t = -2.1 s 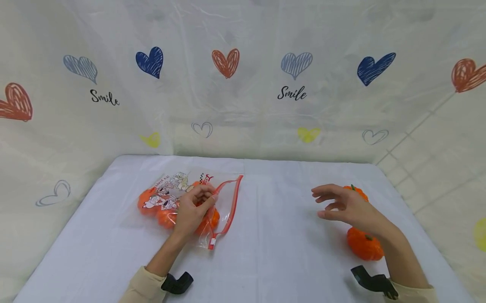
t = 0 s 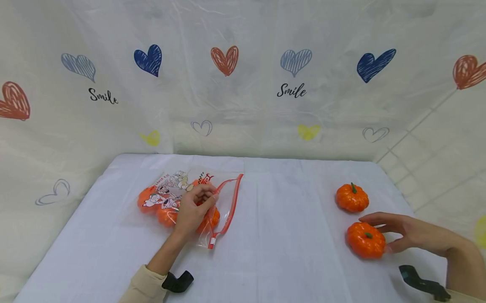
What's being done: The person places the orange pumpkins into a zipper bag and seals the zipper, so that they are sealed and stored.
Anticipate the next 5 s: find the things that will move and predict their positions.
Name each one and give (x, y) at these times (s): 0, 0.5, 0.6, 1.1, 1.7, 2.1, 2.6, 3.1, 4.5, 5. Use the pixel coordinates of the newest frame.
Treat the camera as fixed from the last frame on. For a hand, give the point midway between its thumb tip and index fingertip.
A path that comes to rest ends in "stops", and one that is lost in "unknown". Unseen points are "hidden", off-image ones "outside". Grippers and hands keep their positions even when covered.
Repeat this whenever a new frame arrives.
small orange pumpkin: (366, 240) (356, 240) (355, 240) (351, 239) (335, 233) (323, 225) (304, 200) (287, 194) (248, 203) (241, 202)
right hand: (379, 233) (369, 234) (368, 234) (366, 235) (349, 229) (338, 221) (318, 201) (302, 197) (259, 205) (252, 203)

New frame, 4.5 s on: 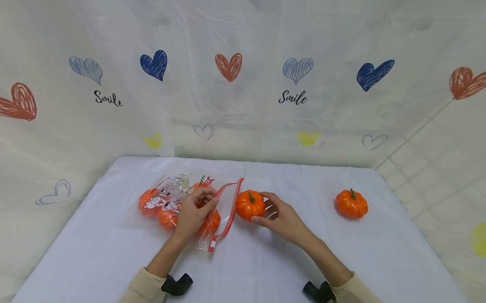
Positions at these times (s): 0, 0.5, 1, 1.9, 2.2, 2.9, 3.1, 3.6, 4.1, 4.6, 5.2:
small orange pumpkin: (250, 205) (243, 205) (235, 204) (228, 203) (227, 202) (216, 193) stops
right hand: (260, 208) (253, 207) (246, 205) (239, 204) (239, 203) (232, 204) (230, 205) (241, 203) (265, 195) (286, 191) (305, 190)

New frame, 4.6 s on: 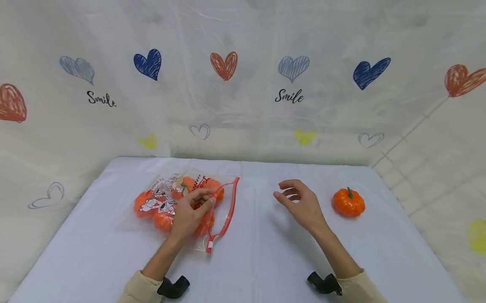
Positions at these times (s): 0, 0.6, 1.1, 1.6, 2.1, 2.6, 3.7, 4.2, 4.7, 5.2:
small orange pumpkin: (349, 203) (349, 203) (349, 203) (349, 203) (349, 203) (349, 203) (331, 201) (320, 201) (304, 198) (285, 201)
right hand: (283, 191) (303, 189) (316, 190) (330, 190) (345, 192) (359, 196) (340, 203) (330, 202) (315, 200) (296, 203)

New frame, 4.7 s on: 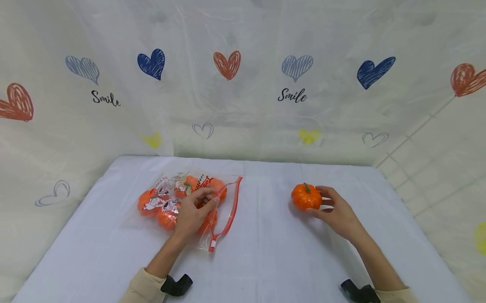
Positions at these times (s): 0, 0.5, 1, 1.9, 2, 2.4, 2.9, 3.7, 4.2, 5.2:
small orange pumpkin: (307, 198) (287, 201) (271, 203) (248, 207) (245, 207) (239, 206) (234, 203) (228, 200) (226, 198) (218, 190)
right hand: (318, 200) (298, 203) (282, 205) (258, 209) (256, 208) (250, 207) (247, 204) (242, 200) (242, 202) (234, 204)

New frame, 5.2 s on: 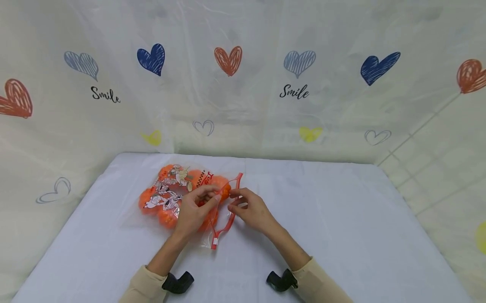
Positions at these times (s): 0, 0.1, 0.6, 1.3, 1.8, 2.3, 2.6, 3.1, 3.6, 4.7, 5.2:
left hand: (226, 194) (226, 194) (226, 193) (226, 193) (225, 192) (221, 193) (221, 197) (221, 203) (222, 210) (225, 215) (221, 213)
right hand: (235, 202) (234, 202) (233, 202) (235, 223) (227, 238) (224, 244) (222, 244) (223, 240) (225, 225) (227, 216) (223, 215)

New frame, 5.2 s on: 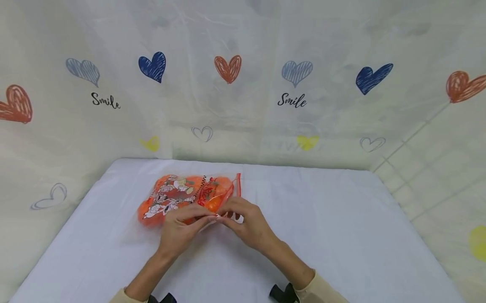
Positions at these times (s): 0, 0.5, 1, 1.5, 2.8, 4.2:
right hand: (222, 220) (225, 218) (228, 215) (229, 216) (233, 213) (236, 209)

